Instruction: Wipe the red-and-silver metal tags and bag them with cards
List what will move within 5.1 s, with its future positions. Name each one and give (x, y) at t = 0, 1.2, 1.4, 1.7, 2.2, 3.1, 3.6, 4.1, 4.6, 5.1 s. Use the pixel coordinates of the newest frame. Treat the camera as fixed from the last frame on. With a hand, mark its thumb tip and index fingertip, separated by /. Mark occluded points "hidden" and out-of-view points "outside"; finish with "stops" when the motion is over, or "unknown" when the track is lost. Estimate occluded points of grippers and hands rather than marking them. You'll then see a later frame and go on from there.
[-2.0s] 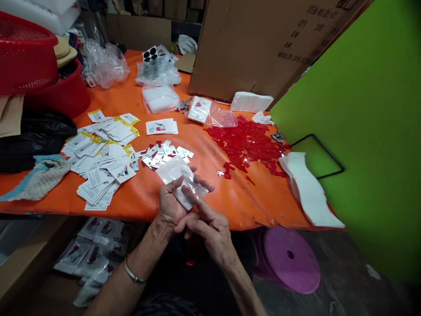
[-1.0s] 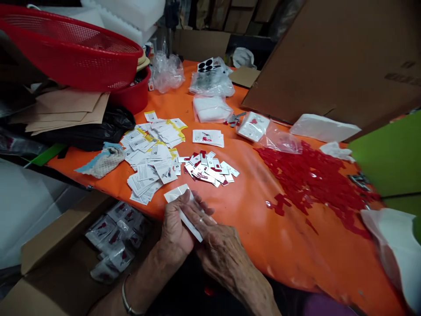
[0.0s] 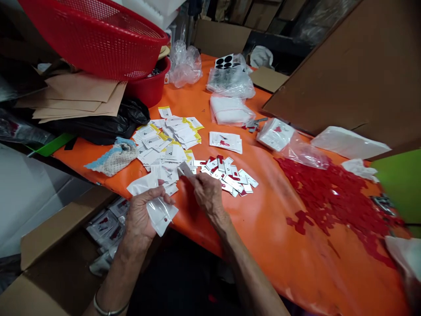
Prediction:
clear and white plastic pouch: (154, 204) (223, 212) (224, 214) (247, 228) (274, 231) (269, 240) (244, 221) (258, 228) (273, 235) (273, 237)
printed instruction card: (186, 171) (224, 202) (224, 202) (238, 209) (259, 218) (254, 215) (287, 273) (259, 265) (245, 245) (243, 233)
red-and-silver metal tag: hidden (231, 180) (233, 182) (239, 208) (256, 220) (252, 215) (289, 278) (264, 269) (245, 246) (244, 236)
small red plastic piece: hidden hidden hidden hidden (305, 226) (246, 210) (278, 259) (256, 256) (240, 232) (242, 229)
left hand: (164, 188)/(163, 181) (226, 200)/(215, 191) (227, 199)/(215, 189) (240, 206)/(228, 197) (262, 218)/(250, 204) (253, 215)/(245, 207) (226, 183)/(226, 187) (238, 192)/(236, 194) (246, 202)/(245, 201) (241, 200)/(244, 201)
right hand: (194, 177)/(191, 185) (240, 183)/(237, 182) (243, 184)/(240, 184) (242, 214)/(242, 218) (309, 229)/(310, 230) (255, 216)/(259, 210) (282, 255)/(280, 266) (254, 249)/(255, 259) (248, 238)/(252, 221) (250, 236)/(253, 231)

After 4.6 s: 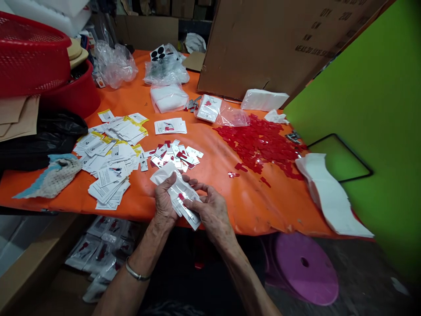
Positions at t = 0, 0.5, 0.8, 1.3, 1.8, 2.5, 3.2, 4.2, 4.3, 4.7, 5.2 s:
clear and white plastic pouch: (174, 186) (177, 188) (172, 186) (173, 185) (175, 182) (175, 175) (165, 122) (170, 125) stops
printed instruction card: (186, 207) (185, 198) (180, 193) (176, 188) (170, 179) (170, 173) (165, 124) hidden hidden hidden hidden
red-and-silver metal tag: (187, 207) (186, 200) (182, 196) (176, 190) (170, 179) (170, 175) hidden hidden hidden hidden hidden
small red plastic piece: (182, 198) (184, 196) (174, 189) (171, 183) (165, 180) (167, 175) (165, 127) hidden hidden hidden hidden
clear and white plastic pouch: hidden hidden hidden hidden hidden hidden hidden (336, 188) (334, 185) (288, 187) (207, 214)
left hand: (176, 172)/(180, 172) (173, 172)/(179, 172) (165, 170)/(176, 172) (168, 171)/(180, 169) (178, 175)/(186, 170) (191, 185)/(182, 177) (180, 166)/(179, 161) (176, 168)/(186, 163) (175, 167)/(185, 163) (228, 182)/(229, 190) (198, 198)/(189, 207)
right hand: (184, 200)/(193, 186) (187, 198)/(195, 194) (190, 203)/(193, 198) (188, 194)/(192, 198) (184, 187)/(185, 185) (191, 171)/(194, 178) (177, 108)/(177, 115) (338, 193)/(332, 197) (340, 190)/(335, 192) (280, 204)/(265, 192) (227, 211)/(231, 224)

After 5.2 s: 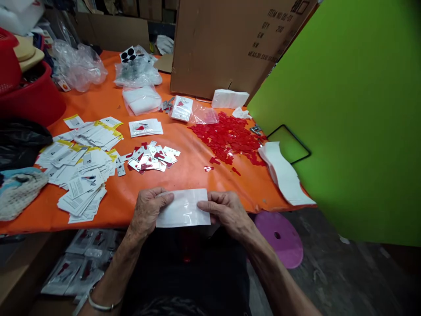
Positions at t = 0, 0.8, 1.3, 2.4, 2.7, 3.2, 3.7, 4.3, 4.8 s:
clear and white plastic pouch: (184, 208) (174, 216) (171, 191) (174, 173) (161, 171) (166, 181) (157, 189) (149, 192) (151, 194)
left hand: (174, 194)/(168, 204) (172, 200)/(167, 218) (171, 191)/(167, 204) (174, 184)/(179, 193) (173, 186)/(182, 180) (187, 198)/(192, 189) (152, 173)/(161, 178) (143, 177)/(152, 172) (147, 185)/(153, 176)
right hand: (199, 202)/(204, 213) (170, 214)/(176, 215) (184, 186)/(184, 196) (188, 193)/(174, 193) (190, 200)/(174, 182) (180, 184)/(178, 189) (168, 206)/(160, 196) (161, 228)/(147, 200) (162, 226)/(154, 198)

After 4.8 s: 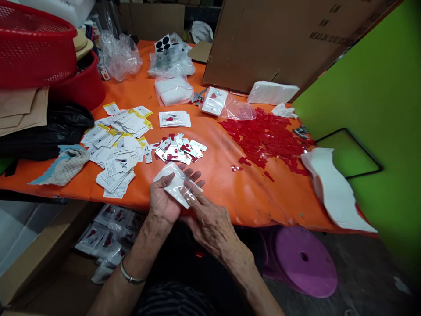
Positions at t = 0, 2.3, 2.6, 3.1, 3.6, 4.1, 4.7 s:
clear and white plastic pouch: (178, 184) (129, 181) (123, 176) (146, 176) (147, 174) (174, 170) (183, 172)
printed instruction card: hidden (163, 173) (162, 174) (161, 192) (166, 183) (192, 174) (203, 178)
printed instruction card: hidden (166, 192) (157, 183) stops
red-and-silver metal tag: hidden hidden hidden hidden (190, 150) (191, 171) (202, 181)
left hand: (176, 175)/(182, 167) (144, 172)/(139, 170) (142, 170)/(135, 168) (166, 184)/(160, 179) (167, 175)/(157, 169) (192, 168)/(184, 170) (203, 174)/(193, 167)
right hand: (184, 217)/(180, 188) (168, 168)/(172, 174) (168, 166)/(169, 173) (169, 188)/(185, 193) (193, 154)/(196, 153) (194, 182)/(190, 185) (241, 167)/(238, 167)

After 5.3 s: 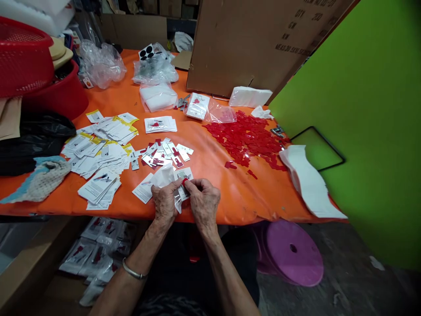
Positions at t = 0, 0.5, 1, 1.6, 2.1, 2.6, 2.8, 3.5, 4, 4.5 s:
clear and white plastic pouch: (166, 183) (166, 181) (166, 182) (170, 184) (171, 180) (172, 183) (170, 179) (173, 179) (174, 179) (176, 177)
printed instruction card: (184, 182) (182, 177) (187, 219) (190, 206) (183, 196) (180, 191) (175, 184) (168, 175) stops
red-and-silver metal tag: (182, 186) (182, 180) (186, 217) (190, 206) (181, 195) (178, 193) (176, 187) (167, 175) (166, 173) (170, 174)
small red plastic piece: (185, 183) (185, 174) (183, 212) (188, 198) (182, 189) (180, 190) (177, 182) (168, 179) (168, 176) (171, 176)
left hand: (182, 177)/(170, 174) (181, 172)/(171, 168) (159, 158)/(166, 166) (162, 162)/(175, 167) (170, 168)/(180, 170) (165, 169)/(176, 171) (167, 171)/(186, 171) (172, 174)/(190, 168) (182, 175)/(186, 172) (190, 187)/(187, 184)
right hand: (187, 181)/(188, 187) (189, 174)/(187, 178) (185, 208)/(193, 219) (188, 194)/(195, 207) (183, 187)/(192, 185) (188, 194)/(191, 200) (187, 187)/(190, 193) (183, 185)/(184, 184) (186, 188)/(182, 183) (192, 175)/(194, 182)

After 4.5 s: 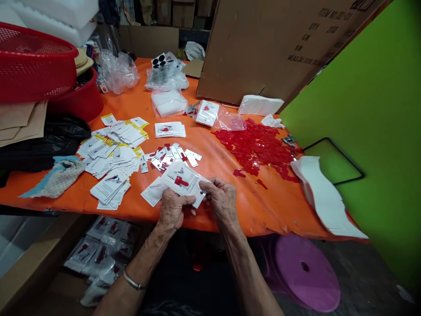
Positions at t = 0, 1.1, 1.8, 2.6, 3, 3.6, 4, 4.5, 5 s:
clear and white plastic pouch: (185, 183) (164, 124) stops
clear and white plastic pouch: hidden hidden (333, 197) (248, 191) (213, 199) (203, 206) (206, 208) (215, 212) (209, 196)
left hand: (200, 194)/(196, 190) (193, 202)/(194, 198) (199, 206)/(190, 197) (234, 188)/(228, 197) (208, 195)/(205, 197) (199, 198)/(197, 197) (193, 197)/(188, 194) (211, 211)/(203, 228) (203, 201)/(194, 216)
right hand: (201, 181)/(203, 189) (184, 119)/(187, 120) (321, 202)/(318, 202) (243, 211)/(229, 196) (232, 232)/(218, 219) (236, 209)/(235, 216) (230, 213)/(231, 222) (202, 217)/(205, 229) (214, 208)/(208, 219)

